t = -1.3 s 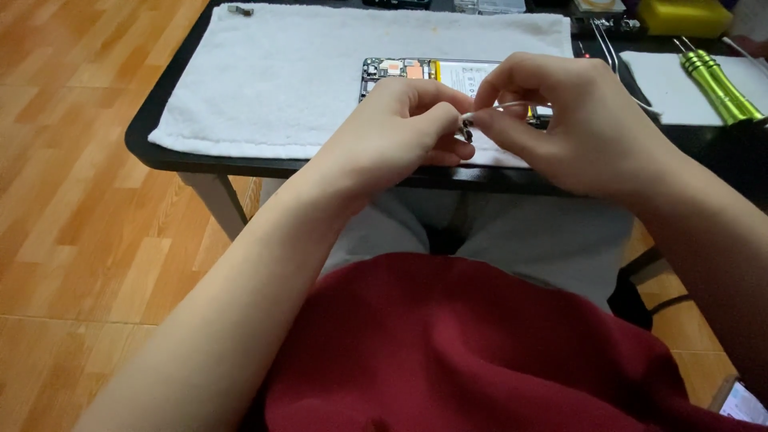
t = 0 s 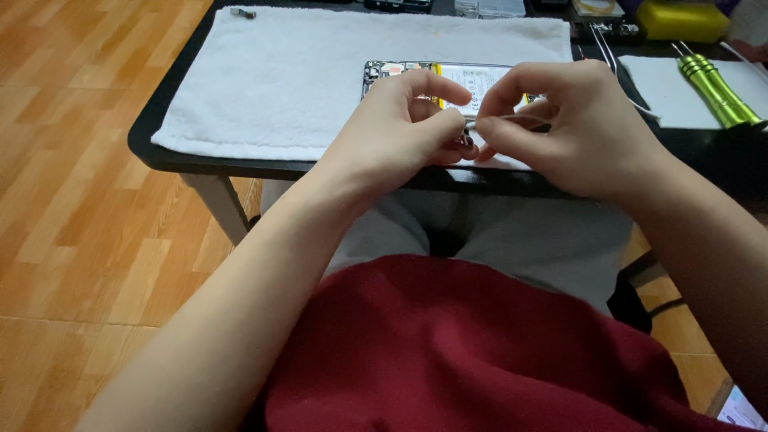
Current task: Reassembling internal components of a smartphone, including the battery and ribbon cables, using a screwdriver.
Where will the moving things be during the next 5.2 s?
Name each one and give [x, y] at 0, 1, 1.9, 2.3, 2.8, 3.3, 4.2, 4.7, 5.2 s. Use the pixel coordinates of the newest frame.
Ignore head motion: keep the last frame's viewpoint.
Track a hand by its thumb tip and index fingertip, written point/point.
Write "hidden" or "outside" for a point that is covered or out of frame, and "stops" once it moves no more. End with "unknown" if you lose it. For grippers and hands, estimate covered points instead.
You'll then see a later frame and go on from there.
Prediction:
small black phone camera module: [466, 137] [459, 137] [456, 134] [453, 132] [454, 126] [458, 124] [388, 69] [392, 79] [395, 82]
thin white cotton swab: [509, 116] [504, 122] [498, 119] [497, 118] [504, 122] [507, 123] [619, 108] [685, 100] [685, 100]
left hand: [456, 118]/[471, 103] [442, 126]/[460, 95] [442, 123]/[461, 89] [437, 121]/[459, 89] [437, 118]/[458, 87] [439, 118]/[462, 87] [386, 71]/[394, 53] [396, 71]/[398, 75] [386, 71]/[397, 74]
right hand: [481, 129]/[485, 128] [476, 132]/[479, 136] [475, 125]/[479, 130] [471, 128]/[475, 128] [472, 134]/[478, 132] [474, 133]/[482, 131] [647, 82]/[656, 86] [440, 75]/[424, 78] [420, 77]/[410, 78]

